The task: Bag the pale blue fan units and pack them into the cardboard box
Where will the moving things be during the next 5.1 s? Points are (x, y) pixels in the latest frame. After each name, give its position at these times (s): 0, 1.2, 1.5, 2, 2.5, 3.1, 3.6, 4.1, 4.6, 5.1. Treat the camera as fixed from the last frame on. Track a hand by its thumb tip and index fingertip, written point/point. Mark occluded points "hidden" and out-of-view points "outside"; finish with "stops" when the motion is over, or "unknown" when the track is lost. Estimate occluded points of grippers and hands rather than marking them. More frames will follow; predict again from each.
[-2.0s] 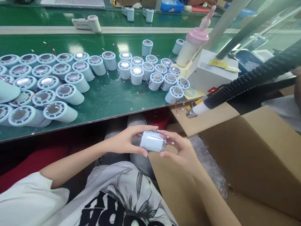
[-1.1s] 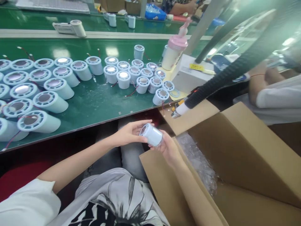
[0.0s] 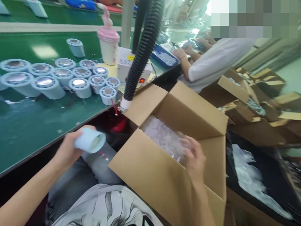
pale blue fan unit: (90, 141) (97, 156) (99, 159) (96, 153) (100, 154) (98, 161) (99, 162) (101, 162) (100, 158) (125, 123)
clear plastic cover: hidden hidden (126, 142) (114, 147) (114, 149) (115, 154) (115, 155) (116, 155) (115, 152) (130, 125)
right hand: (187, 151)/(187, 142) (168, 128)/(165, 130) (128, 150)/(117, 140) (113, 150)/(117, 153) (121, 158)/(113, 145) (119, 158)/(116, 144) (118, 144)/(119, 147) (120, 139)/(116, 162) (120, 160)/(116, 144) (124, 134)/(132, 119)

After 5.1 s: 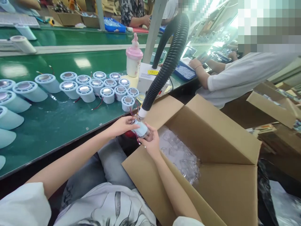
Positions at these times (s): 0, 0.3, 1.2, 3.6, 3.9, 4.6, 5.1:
pale blue fan unit: (140, 129) (135, 129) (129, 134) (72, 66) stops
pale blue fan unit: (70, 89) (70, 89) (70, 89) (65, 90) (65, 118) (106, 152) (111, 153)
clear plastic cover: hidden hidden hidden hidden (150, 149) (124, 152) (118, 152)
left hand: (141, 128)/(141, 122) (134, 130)/(132, 123) (129, 132)/(137, 130) (73, 101)/(67, 87) (63, 118)/(71, 113) (112, 156)/(113, 145) (113, 166)/(119, 141)
right hand: (137, 139)/(146, 126) (133, 141)/(140, 126) (143, 142)/(146, 128) unknown

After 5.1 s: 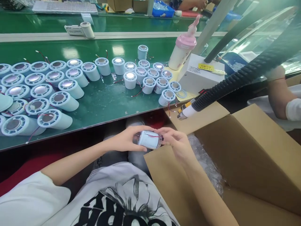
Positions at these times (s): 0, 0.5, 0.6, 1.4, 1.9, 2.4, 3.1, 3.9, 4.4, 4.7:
pale blue fan unit: (149, 139) (149, 142) (150, 142) (153, 141) (180, 126) (173, 139) (167, 147) (147, 76) (138, 45) (138, 45)
clear plastic cover: (154, 140) (155, 142) (155, 143) (159, 143) (176, 130) (172, 141) (170, 149) hidden hidden hidden
left hand: (148, 151)/(155, 131) (144, 156)/(155, 128) (143, 158)/(156, 129) (146, 154)/(158, 127) (172, 128)/(175, 117) (159, 149)/(174, 130) (156, 160)/(169, 132) unknown
right hand: (161, 138)/(162, 142) (155, 155)/(157, 137) (156, 156)/(158, 137) (163, 141)/(160, 136) (184, 128)/(174, 127) (181, 131)/(170, 140) (170, 160)/(168, 138) (200, 129)/(200, 129) unknown

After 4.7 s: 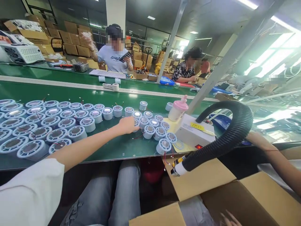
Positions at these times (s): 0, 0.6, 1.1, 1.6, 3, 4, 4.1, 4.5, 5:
pale blue fan unit: (135, 124) (135, 194) (145, 193) (165, 178) (155, 202) (167, 183) (165, 188) (164, 204) (170, 180)
clear plastic cover: hidden (156, 189) (151, 198) (169, 182) (161, 206) (171, 189) (169, 194) (169, 211) (172, 187)
left hand: (139, 129)/(134, 125) (145, 189)/(146, 192) (141, 213)/(153, 184) (166, 183)/(170, 171) (147, 220)/(165, 188) (162, 187)/(169, 170) (156, 197)/(169, 177) (152, 216)/(173, 190) (170, 183)/(177, 169)

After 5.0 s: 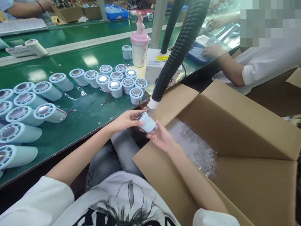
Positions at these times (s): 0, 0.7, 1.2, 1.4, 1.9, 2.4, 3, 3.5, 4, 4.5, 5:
pale blue fan unit: (147, 122) (148, 119) (147, 117) (145, 121) (148, 127) (180, 144) (163, 141) (145, 144) (145, 152) (139, 146) (142, 148)
clear plastic cover: (150, 126) (151, 122) (150, 121) (150, 124) (176, 151) (202, 159) hidden hidden hidden hidden hidden
clear plastic cover: hidden hidden hidden hidden hidden hidden hidden hidden (184, 158) (151, 145) (148, 147)
left hand: (145, 125)/(150, 111) (148, 120)/(151, 110) (145, 119)/(148, 108) (141, 129)/(146, 111) (143, 134)/(141, 123) (175, 152)/(184, 140) (166, 152)/(167, 132) (150, 133)/(149, 136) (152, 138)/(153, 142) (146, 145)/(146, 141) (143, 160)/(149, 138)
right hand: (155, 120)/(145, 121) (154, 116)/(144, 117) (152, 116)/(141, 118) (153, 116)/(143, 118) (181, 140)/(173, 142) (214, 152)/(196, 151) (280, 205)/(279, 206) (197, 158)/(198, 158) (190, 155)/(186, 158) (148, 152)/(146, 150) (151, 145)/(151, 145)

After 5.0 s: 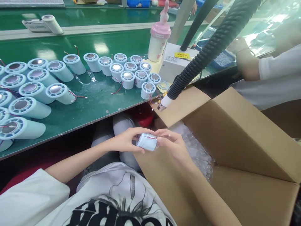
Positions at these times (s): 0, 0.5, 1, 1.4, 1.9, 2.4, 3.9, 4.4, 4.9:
pale blue fan unit: (147, 142) (147, 143) (147, 146) (146, 147) (147, 148) (152, 131) hidden (87, 42) (87, 42)
pale blue fan unit: (60, 94) (60, 94) (60, 94) (60, 94) (60, 94) (60, 94) (60, 94) (60, 94) (97, 127)
clear plastic cover: (153, 143) (152, 144) (153, 147) (152, 148) (153, 148) (157, 134) hidden hidden hidden
left hand: (146, 153)/(154, 133) (144, 157)/(154, 130) (141, 160)/(153, 133) (139, 160)/(153, 134) (140, 160)/(153, 137) (148, 140)/(154, 120) unknown
right hand: (156, 140)/(156, 141) (154, 155)/(154, 137) (157, 148)/(154, 138) (157, 137)/(151, 143) (157, 134)/(146, 150) (153, 144)/(158, 128) (181, 128)/(181, 128) unknown

